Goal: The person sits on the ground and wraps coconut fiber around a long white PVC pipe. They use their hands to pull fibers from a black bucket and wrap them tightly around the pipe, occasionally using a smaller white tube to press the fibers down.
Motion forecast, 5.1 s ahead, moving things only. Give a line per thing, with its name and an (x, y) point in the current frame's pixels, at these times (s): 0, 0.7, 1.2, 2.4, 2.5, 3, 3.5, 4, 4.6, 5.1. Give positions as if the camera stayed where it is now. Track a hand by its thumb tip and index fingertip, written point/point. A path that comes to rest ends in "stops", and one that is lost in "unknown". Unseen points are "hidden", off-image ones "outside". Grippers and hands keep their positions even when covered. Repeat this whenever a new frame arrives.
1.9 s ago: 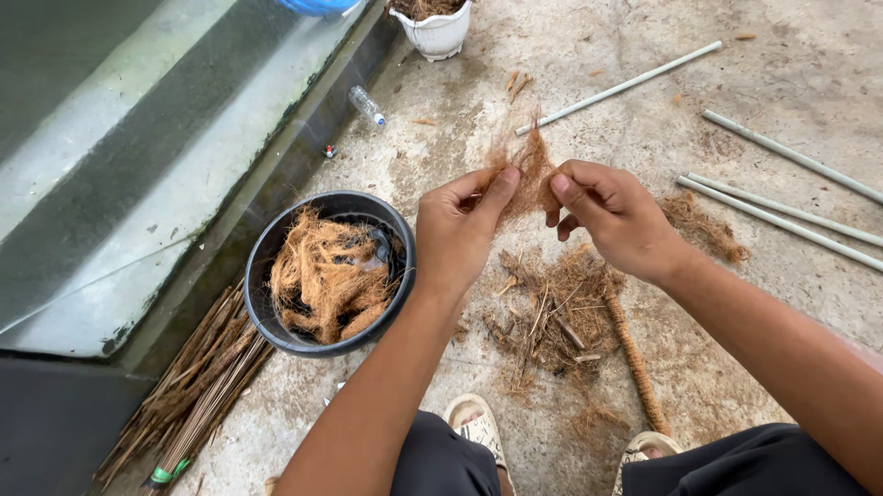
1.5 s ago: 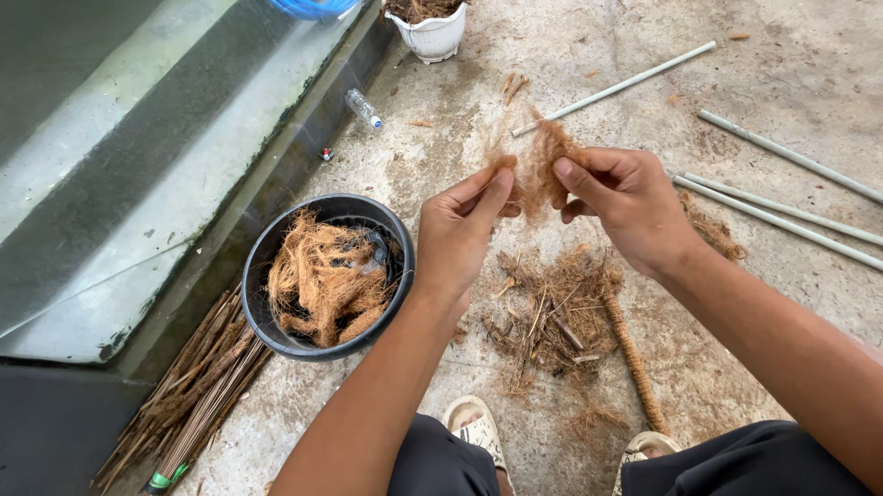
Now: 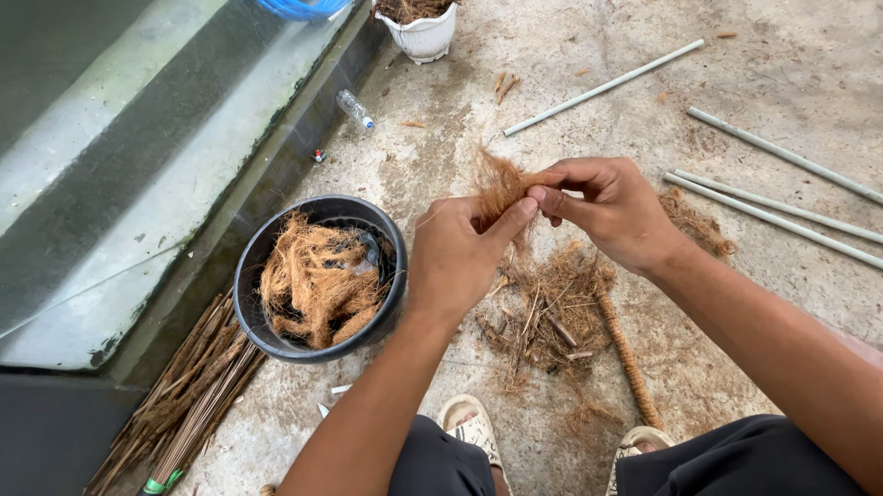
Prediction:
tuft of coconut fiber: (502, 189) (511, 214) (507, 209) (529, 186) (521, 186) (520, 168) (536, 187) (517, 227) (533, 214) (506, 194)
left hand: (534, 208)/(513, 239) (520, 195)/(507, 184) (501, 185)/(503, 183) (533, 213)/(509, 215) (520, 208)/(517, 218) (507, 198)/(505, 185) (538, 210)/(521, 206) (516, 198)/(525, 173) (521, 190)/(538, 183) (496, 188)/(511, 197)
right hand: (538, 201)/(525, 197) (534, 194)/(530, 215) (553, 174)/(545, 184) (550, 180)/(540, 176) (550, 171)/(539, 140) (542, 190)/(531, 205) (530, 205)/(515, 220) (531, 216)/(514, 241) (523, 208)/(519, 234) (540, 185)/(526, 210)

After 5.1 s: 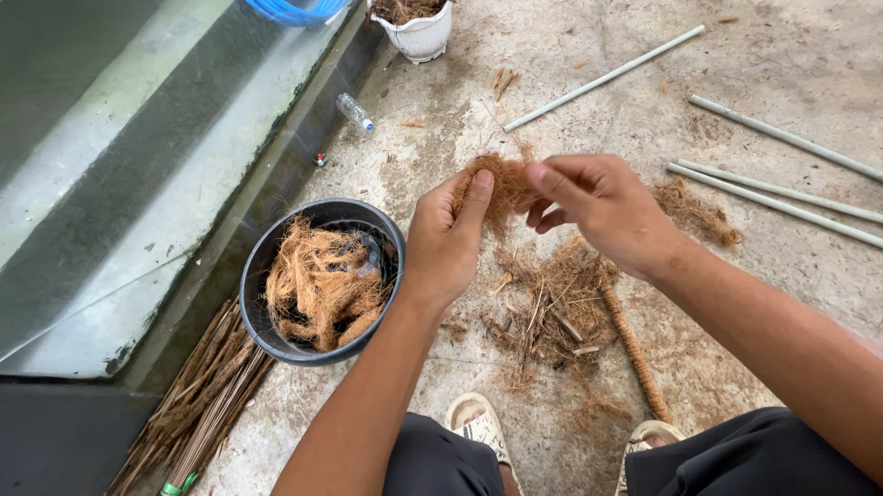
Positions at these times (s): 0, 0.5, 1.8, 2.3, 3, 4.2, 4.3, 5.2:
tuft of coconut fiber: (499, 187) (496, 212) (514, 214) (509, 239) (513, 271) (514, 270) (492, 255) hidden
left hand: (489, 181)/(506, 190) (502, 193)/(529, 185) (535, 236)/(532, 224) (535, 254)/(541, 255) (539, 288)/(546, 293) (540, 284)/(556, 279) (517, 269)/(522, 259) (409, 266)/(407, 258)
right hand: (533, 177)/(521, 203) (533, 187)/(522, 181) (541, 222)/(522, 191) (535, 232)/(533, 234) (519, 261)/(524, 259) (554, 282)/(557, 276) (614, 264)/(612, 255) outside

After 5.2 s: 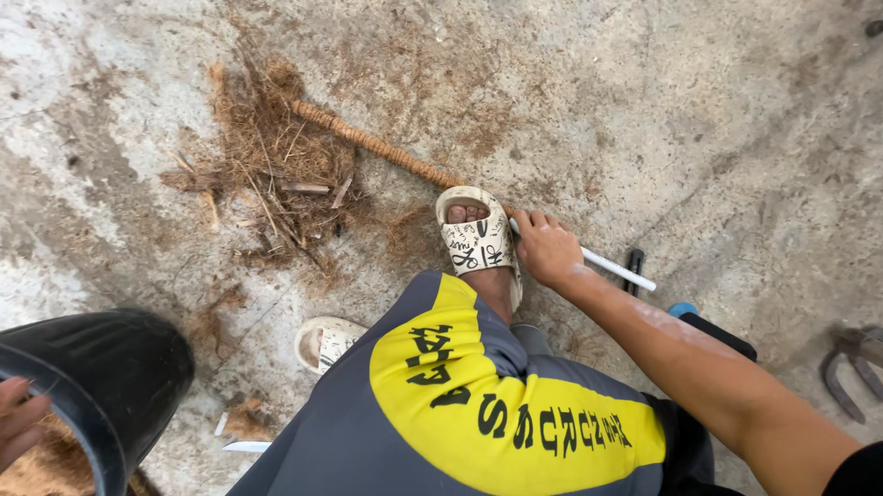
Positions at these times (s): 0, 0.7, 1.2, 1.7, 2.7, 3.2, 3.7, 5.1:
long white PVC pipe wrapped in coconut fiber: (428, 171) (431, 179) (500, 139) outside outside outside outside outside
short white tube with black thread: (515, 226) (528, 230) (572, 205) (189, 110) outside outside outside outside
left hand: (20, 410)/(29, 381) outside/(20, 397) outside outside outside outside unknown
right hand: (523, 245)/(521, 220) (524, 238)/(525, 223) (562, 212)/(570, 201) (149, 177)/(171, 134) outside outside outside outside

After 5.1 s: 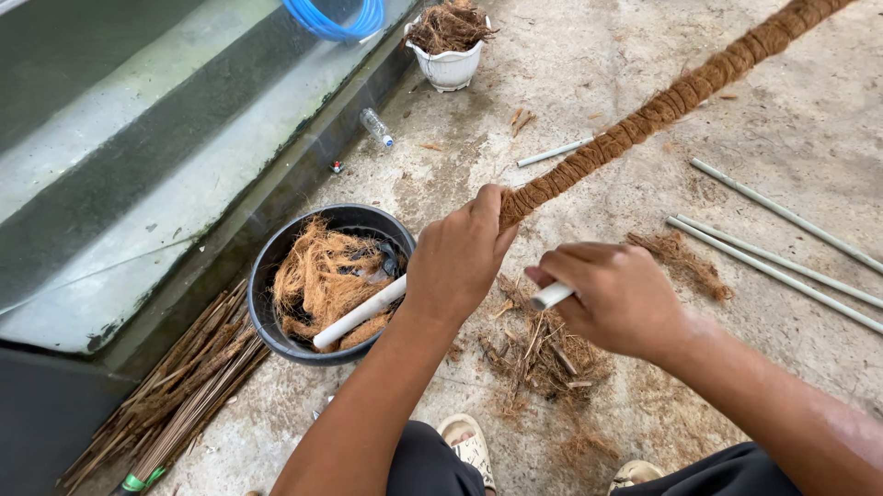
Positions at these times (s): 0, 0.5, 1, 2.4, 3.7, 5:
long white PVC pipe wrapped in coconut fiber: (628, 132) (668, 258) (648, 320) (573, 386) (603, 203) (716, 421)
short white tube with black thread: (555, 293) (582, 248) (605, 240) (524, 291) (630, 331) (657, 309)
left hand: (517, 226)/(497, 206) (539, 264)/(538, 251) (558, 290)/(565, 281) (480, 311)/(456, 310) (578, 277)/(558, 278) (625, 400)/(595, 374)
right hand: (551, 284)/(542, 281) (586, 248)/(574, 234) (579, 270)/(608, 280) (491, 296)/(505, 322) (632, 332)/(599, 326) (639, 345)/(661, 352)

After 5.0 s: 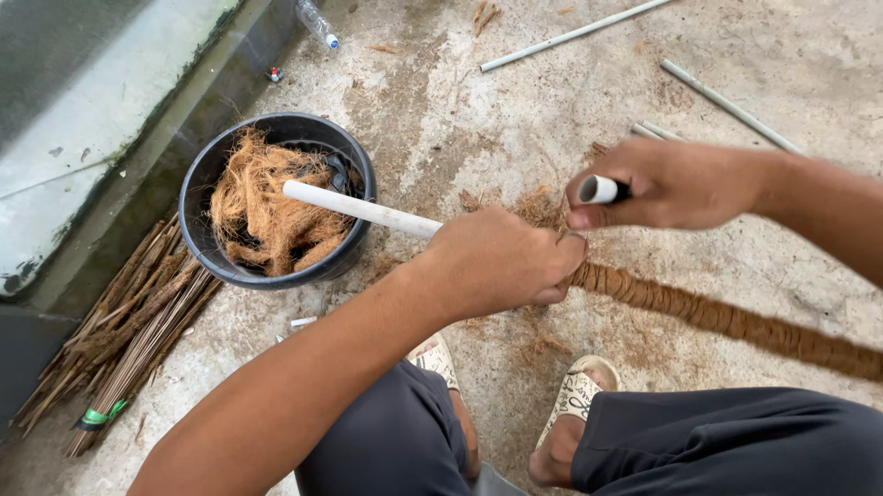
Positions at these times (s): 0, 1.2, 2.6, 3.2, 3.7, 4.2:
long white PVC pipe wrapped in coconut fiber: (648, 295) (533, 295) (552, 45) (547, 31) (605, 55) (672, 215)
short white tube with black thread: (603, 190) (516, 184) (612, 82) (571, 141) (517, 224) (623, 152)
left hand: (565, 284)/(538, 261) (478, 199)/(455, 209) (550, 104)/(543, 111) (530, 108)/(511, 119) (538, 120)/(502, 118) (566, 201)/(563, 186)
right hand: (582, 228)/(604, 235) (478, 197)/(504, 216) (551, 79)/(539, 85) (545, 131)/(550, 161) (545, 188)/(539, 188) (654, 156)/(634, 148)

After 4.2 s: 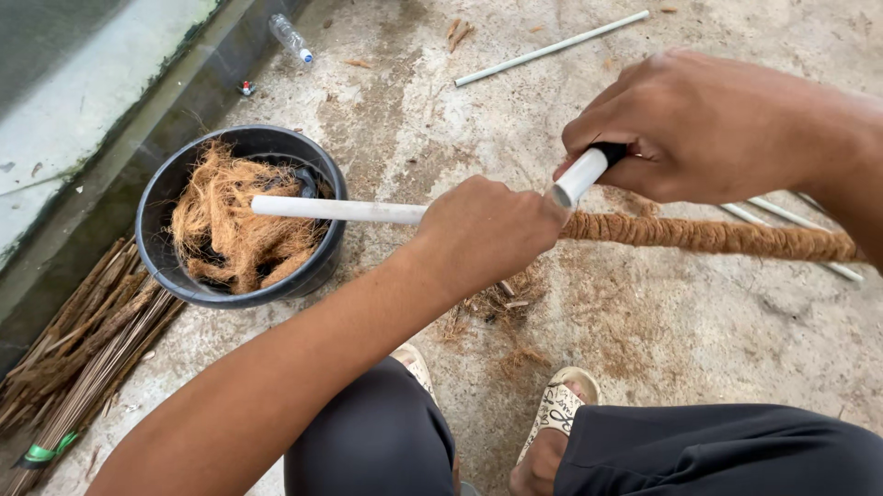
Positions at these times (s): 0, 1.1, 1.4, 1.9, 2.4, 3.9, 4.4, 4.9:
long white PVC pipe wrapped in coconut fiber: (635, 230) (556, 152) (458, 148) (449, 176) (470, 130) (504, 338) (548, 107) (431, 166)
short white tube with black thread: (586, 171) (517, 215) (475, 235) (451, 249) (483, 237) (536, 244) (515, 192) (489, 290)
left hand: (535, 218)/(532, 204) (475, 219)/(458, 229) (449, 236)/(446, 246) (435, 250)/(429, 261) (454, 188)/(447, 202) (480, 293)/(450, 300) (461, 211)/(441, 231) (449, 302)/(441, 324)
right hand: (614, 175)/(596, 167) (485, 221)/(497, 245) (449, 236)/(455, 255) (434, 250)/(445, 268) (464, 221)/(484, 241) (497, 263)/(527, 289) (484, 200)/(505, 233) (466, 300)/(494, 322)

